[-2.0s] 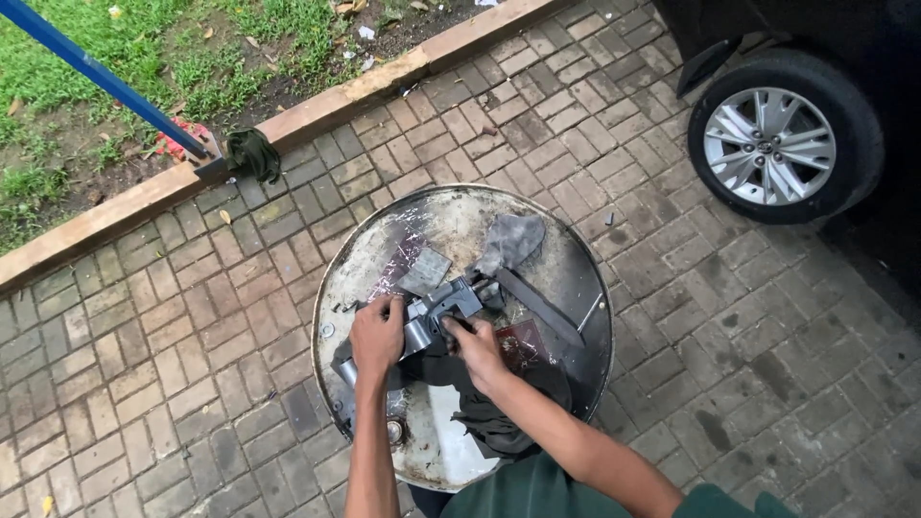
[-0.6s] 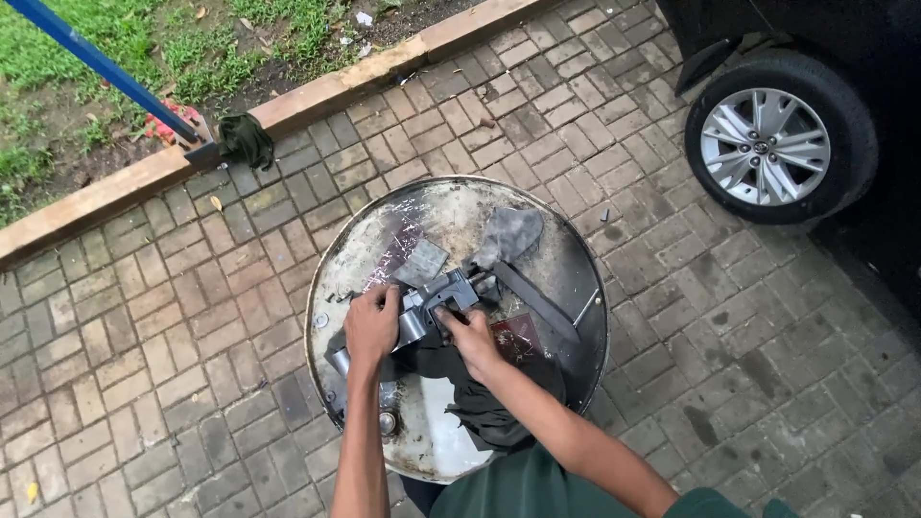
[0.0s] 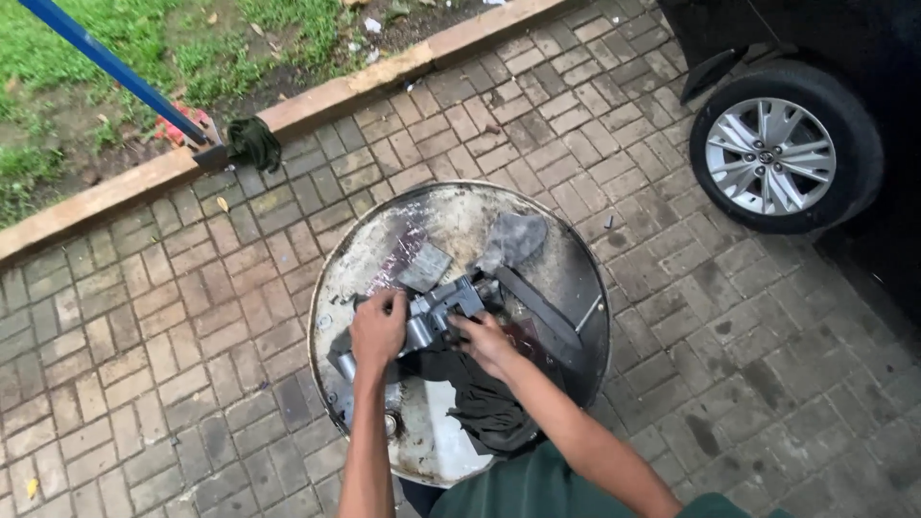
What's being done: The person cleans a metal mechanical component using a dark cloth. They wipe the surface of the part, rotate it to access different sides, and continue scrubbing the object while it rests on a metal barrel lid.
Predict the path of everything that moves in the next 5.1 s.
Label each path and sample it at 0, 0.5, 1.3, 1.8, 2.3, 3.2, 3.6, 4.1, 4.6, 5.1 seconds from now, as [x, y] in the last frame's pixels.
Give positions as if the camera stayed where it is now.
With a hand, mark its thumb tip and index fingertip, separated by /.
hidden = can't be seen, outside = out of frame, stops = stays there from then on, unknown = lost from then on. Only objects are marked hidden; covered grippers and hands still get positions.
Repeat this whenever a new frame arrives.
small dark scrubbing cloth: [450, 322] [455, 346] [449, 327] [450, 336] [447, 326] stops
right hand: [445, 312]/[466, 313] [452, 331]/[447, 363] [439, 322]/[441, 352] [444, 335]/[448, 365] [440, 331]/[444, 359] [441, 329]/[450, 353] [436, 329]/[447, 353] [436, 329]/[456, 349] [438, 324]/[447, 349] [438, 326]/[438, 361]

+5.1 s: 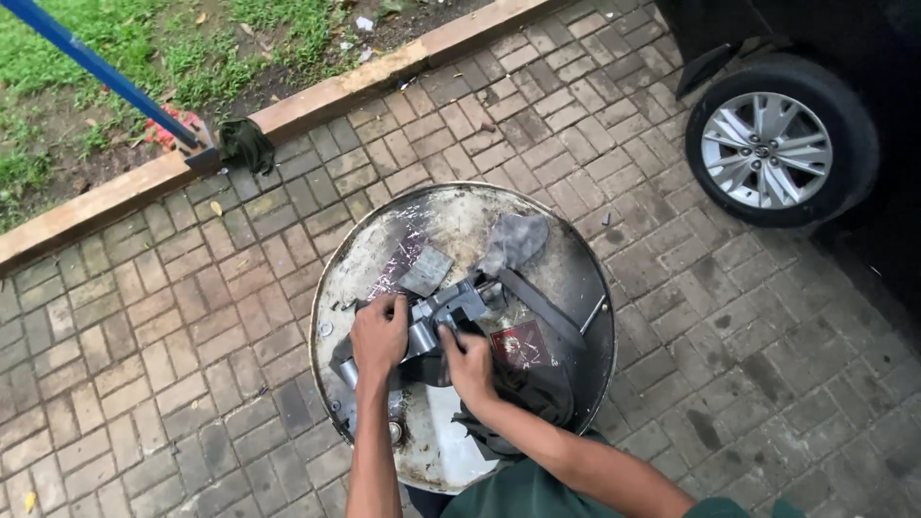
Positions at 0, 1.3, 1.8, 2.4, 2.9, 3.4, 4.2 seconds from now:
small dark scrubbing cloth: [450, 332] [452, 337] [461, 302] [433, 308] [428, 305] [429, 303] [479, 326]
right hand: [441, 330]/[442, 366] [453, 335]/[480, 358] [455, 307]/[451, 279] [423, 320]/[414, 304] [428, 322]/[418, 306] [426, 315]/[418, 298] [470, 326]/[467, 321]

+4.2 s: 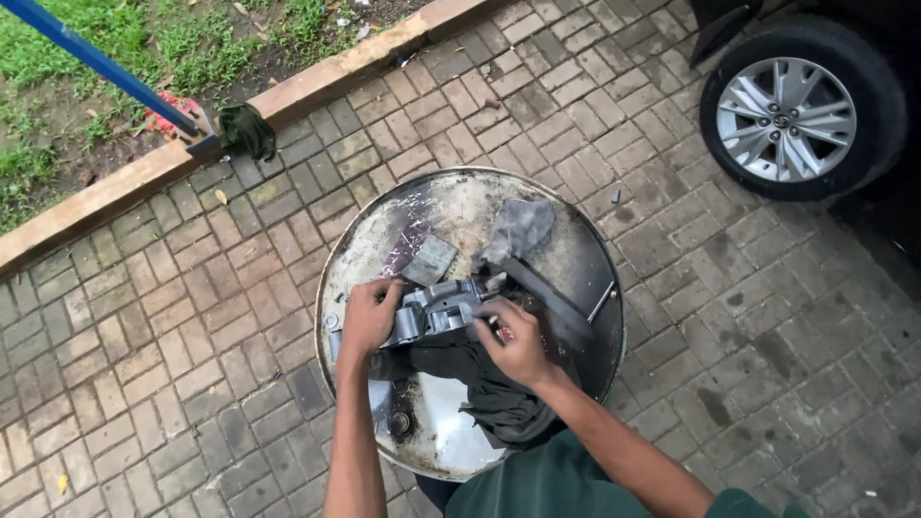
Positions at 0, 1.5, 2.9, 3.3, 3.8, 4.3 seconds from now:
small dark scrubbing cloth: [484, 319] [461, 323] [441, 313] [448, 314] [440, 308] [445, 294]
right hand: [474, 320]/[471, 315] [454, 327]/[455, 320] [435, 322]/[439, 306] [436, 314]/[437, 304] [427, 317]/[441, 308] [428, 312]/[438, 286]

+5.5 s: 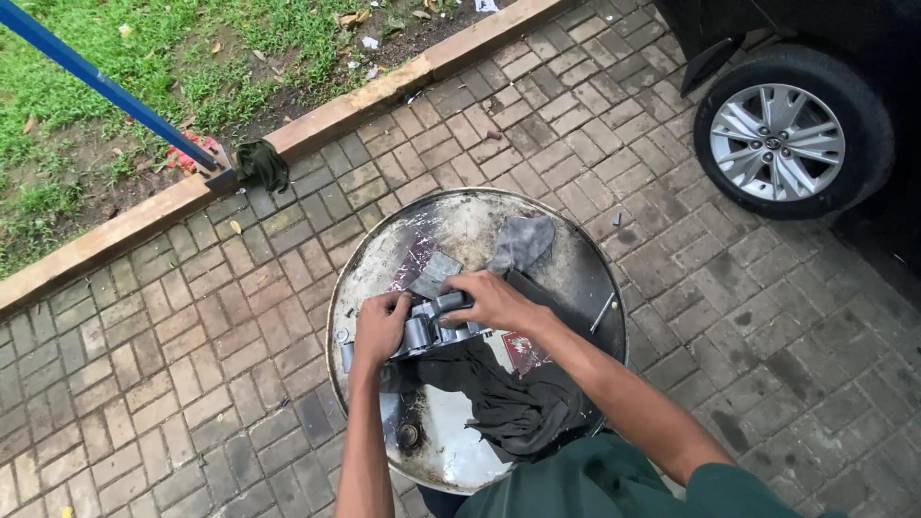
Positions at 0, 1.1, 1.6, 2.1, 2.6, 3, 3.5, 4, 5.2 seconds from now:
silver metal mechanical component: [424, 325] [433, 348] [428, 348] [427, 350] [428, 350] [426, 347] [425, 351] [423, 345] [416, 346]
small dark scrubbing cloth: [452, 301] [476, 343] [438, 314] [441, 313] [446, 322] [444, 316] [443, 320] [442, 318] [443, 310]
left hand: [411, 295]/[412, 317] [396, 310]/[409, 311] [372, 314]/[401, 308] [348, 334]/[383, 328] [354, 330]/[380, 334] [353, 332]/[381, 336] [357, 333]/[383, 344] [354, 329]/[376, 342] [369, 320]/[386, 335]
right hand: [441, 319]/[442, 299] [469, 341]/[468, 340] [442, 332]/[442, 317] [438, 326]/[439, 311] [441, 330]/[445, 327] [437, 318]/[444, 322] [439, 330]/[444, 331] [434, 320]/[439, 321] [427, 319]/[426, 298]

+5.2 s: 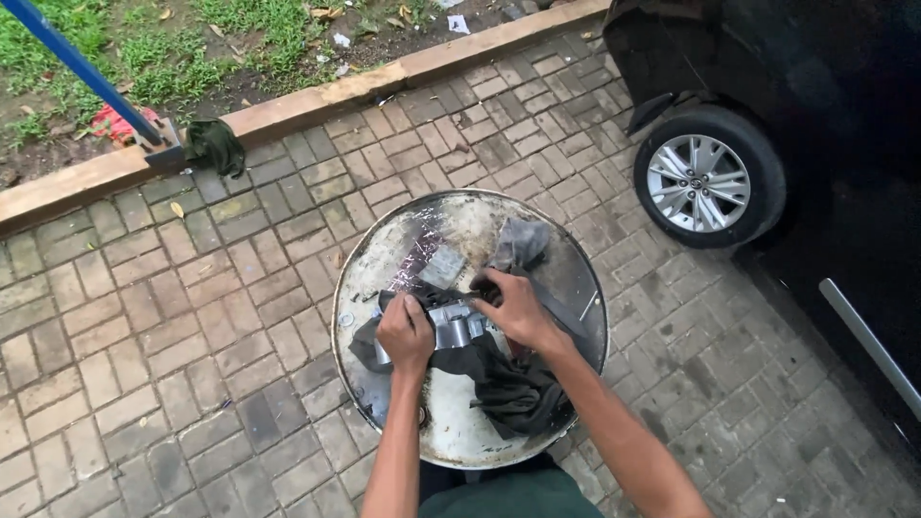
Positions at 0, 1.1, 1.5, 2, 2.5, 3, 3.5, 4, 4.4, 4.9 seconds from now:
silver metal mechanical component: [449, 325] [448, 321] [450, 321] [449, 323] [453, 327] [454, 324] [457, 329] [466, 337] [468, 351] [468, 355]
small dark scrubbing cloth: [485, 291] [505, 292] [501, 290] [497, 293] [510, 295] [511, 292] [510, 293] [509, 306] [532, 350] [542, 369]
left hand: [407, 299]/[419, 316] [425, 286]/[429, 299] [425, 285]/[427, 298] [424, 285]/[425, 297] [430, 286]/[431, 288] [430, 285]/[431, 294] [491, 362]/[451, 299] [468, 361]/[447, 310] [467, 380]/[468, 327] [491, 366]/[483, 335]
right hand: [471, 298]/[469, 279] [481, 296]/[482, 290] [479, 301]/[484, 299] [480, 296]/[492, 300] [487, 302]/[496, 306] [492, 301]/[497, 300] [484, 301]/[493, 300] [490, 331]/[489, 303] [522, 360]/[518, 346] [521, 365]/[515, 356]

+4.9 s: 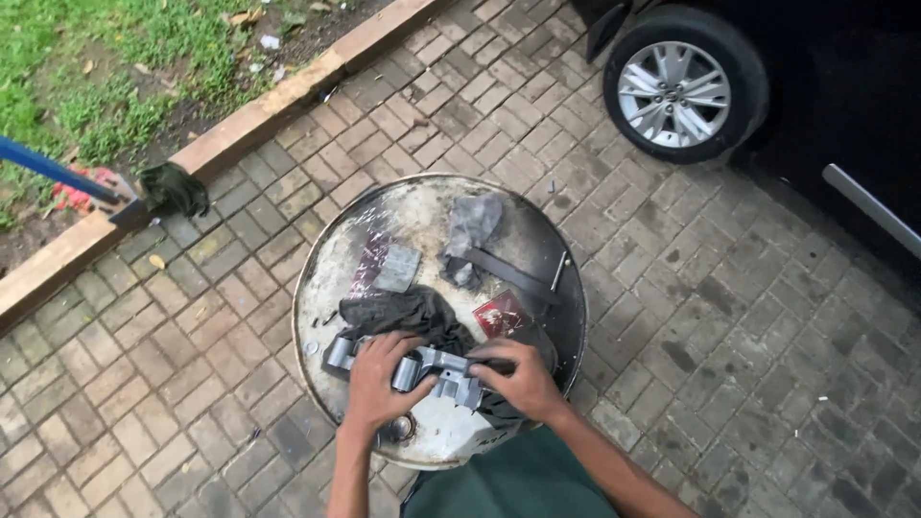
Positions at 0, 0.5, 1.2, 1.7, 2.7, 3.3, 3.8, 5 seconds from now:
small dark scrubbing cloth: [495, 366] [467, 357] [462, 350] [460, 353] [459, 349] [465, 352] [489, 353] [467, 353]
right hand: [470, 367]/[466, 357] [442, 366]/[446, 354] [442, 366]/[448, 361] [438, 364]/[447, 361] [437, 362]/[443, 358] [450, 375]/[450, 367] [475, 361]/[474, 351] [456, 375]/[454, 358]

